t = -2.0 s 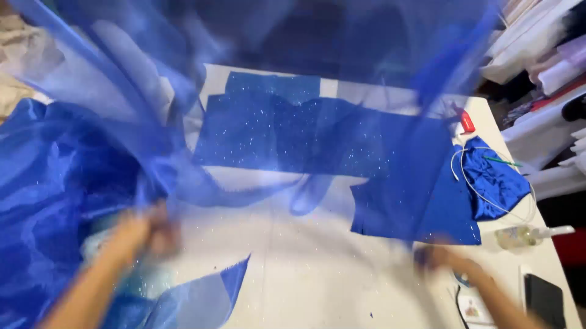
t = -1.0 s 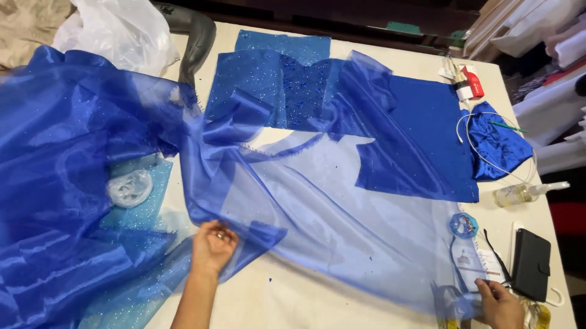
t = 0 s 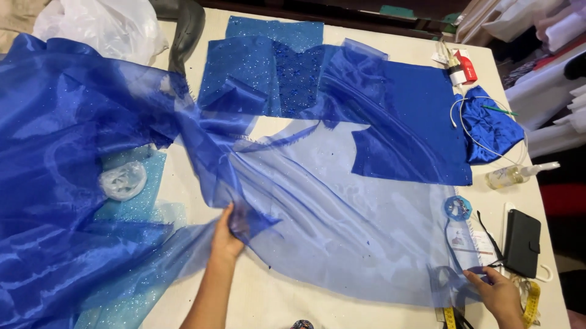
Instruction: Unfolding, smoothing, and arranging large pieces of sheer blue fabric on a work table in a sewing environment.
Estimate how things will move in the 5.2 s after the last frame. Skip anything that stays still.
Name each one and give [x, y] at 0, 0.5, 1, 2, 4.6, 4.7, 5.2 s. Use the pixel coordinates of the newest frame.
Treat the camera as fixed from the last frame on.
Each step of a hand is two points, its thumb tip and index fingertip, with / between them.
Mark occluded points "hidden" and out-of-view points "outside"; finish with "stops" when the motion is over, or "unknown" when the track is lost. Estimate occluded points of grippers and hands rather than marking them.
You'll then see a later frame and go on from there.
sheer blue organza fabric: [302, 192] [298, 199] [295, 202] [293, 206] [304, 177] [304, 180] [306, 204]
left hand: [230, 203]/[232, 205] [191, 261]/[185, 259] [180, 244]/[172, 249] [190, 258]/[185, 249] [382, 134]/[374, 141] [396, 140]/[387, 145] [272, 228]/[272, 219]
right hand: [465, 271]/[471, 274] [459, 269]/[464, 273] [464, 272]/[467, 274] [373, 255]/[377, 247] [381, 302]/[382, 300] [389, 299]/[390, 298] [389, 292]/[398, 291]

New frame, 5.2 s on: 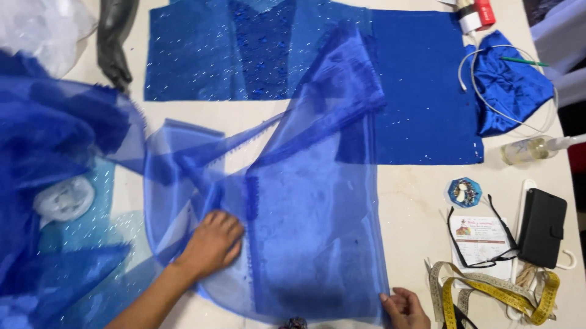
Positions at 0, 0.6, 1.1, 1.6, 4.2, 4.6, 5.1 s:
sheer blue organza fabric: [284, 206] [274, 225] [262, 231] [262, 230] [267, 238] [278, 232] [274, 240]
left hand: [240, 243]/[240, 231] [205, 292]/[209, 277] [97, 285]/[103, 280] [225, 311]/[230, 298] [218, 322]/[214, 298] [255, 305]/[251, 313] outside/[243, 314]
right hand: [383, 296]/[394, 292] outside/[256, 308] [254, 322]/[258, 307] [269, 302]/[261, 296] [387, 298]/[396, 289] [376, 292]/[380, 292] [375, 304]/[381, 298]

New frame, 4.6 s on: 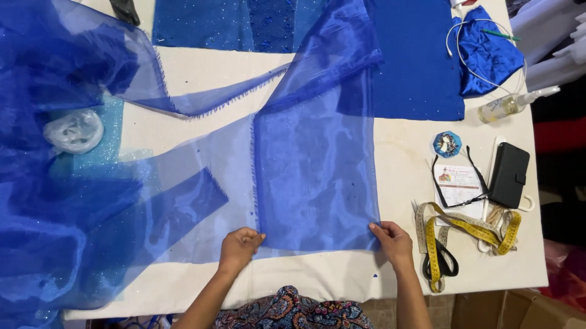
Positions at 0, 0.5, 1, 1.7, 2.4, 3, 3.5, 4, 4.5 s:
left hand: [264, 235]/[260, 242] [254, 262]/[253, 244] [251, 252]/[258, 251] [248, 263]/[251, 241] [256, 125]/[258, 94] [257, 132]/[246, 114] [259, 128]/[250, 128] [276, 203]/[272, 176] [272, 215]/[267, 180]
right hand: [372, 226]/[375, 227] [371, 234]/[375, 232] [371, 241]/[376, 249] [362, 253]/[369, 257] [368, 116]/[371, 118] [371, 121]/[378, 120] [374, 108]/[376, 105] [372, 187]/[376, 190] [366, 214]/[373, 214]

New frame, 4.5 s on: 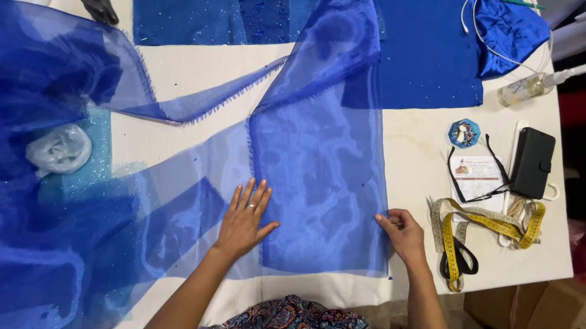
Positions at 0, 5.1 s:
sheer blue organza fabric: [288, 174] [232, 162]
glittery blue bodice panel with satin lining: [264, 21] [229, 33]
right hand: [379, 217]/[386, 216] [422, 122]/[414, 109]

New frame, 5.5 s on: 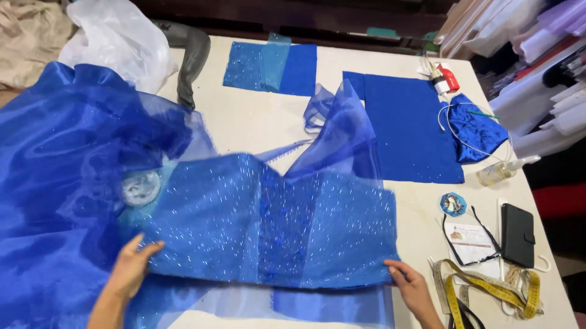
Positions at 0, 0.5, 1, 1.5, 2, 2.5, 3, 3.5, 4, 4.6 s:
glittery blue bodice panel with satin lining: [279, 228] [282, 247] [283, 250] [317, 232] [334, 253] [342, 251] [341, 248] [338, 247] [339, 243] [342, 244]
left hand: [161, 243]/[150, 232] [172, 263]/[168, 258] [180, 255]/[180, 251] [349, 279]/[342, 272] [310, 274]/[305, 242] [325, 265]/[321, 231] [320, 243]/[314, 215] [303, 209]/[300, 202] [310, 208]/[312, 185] [320, 199]/[318, 195]
right hand: [391, 268]/[384, 262] [388, 291]/[384, 281] [391, 296]/[392, 300] [368, 236]/[346, 235] [364, 251]/[367, 253] [386, 240]/[390, 247] [385, 237]/[386, 237] [385, 251]/[385, 246] [394, 258]/[384, 249] [387, 249]/[388, 243]

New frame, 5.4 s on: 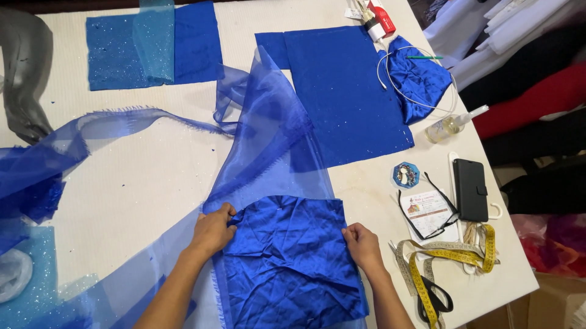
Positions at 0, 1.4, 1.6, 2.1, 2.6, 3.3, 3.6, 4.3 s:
left hand: [232, 229]/[234, 215] [237, 302]/[229, 297] [237, 302]/[229, 298] [239, 304]/[229, 300] [238, 304]/[229, 301] [239, 305]/[230, 302] [238, 307]/[230, 304] [240, 302]/[229, 306]
right hand: [344, 230]/[347, 240] [352, 282]/[358, 281] [350, 281]/[355, 280] [355, 282]/[359, 279] [356, 280]/[363, 273] [352, 286]/[360, 279] [353, 295]/[362, 289] [368, 306]/[368, 316]

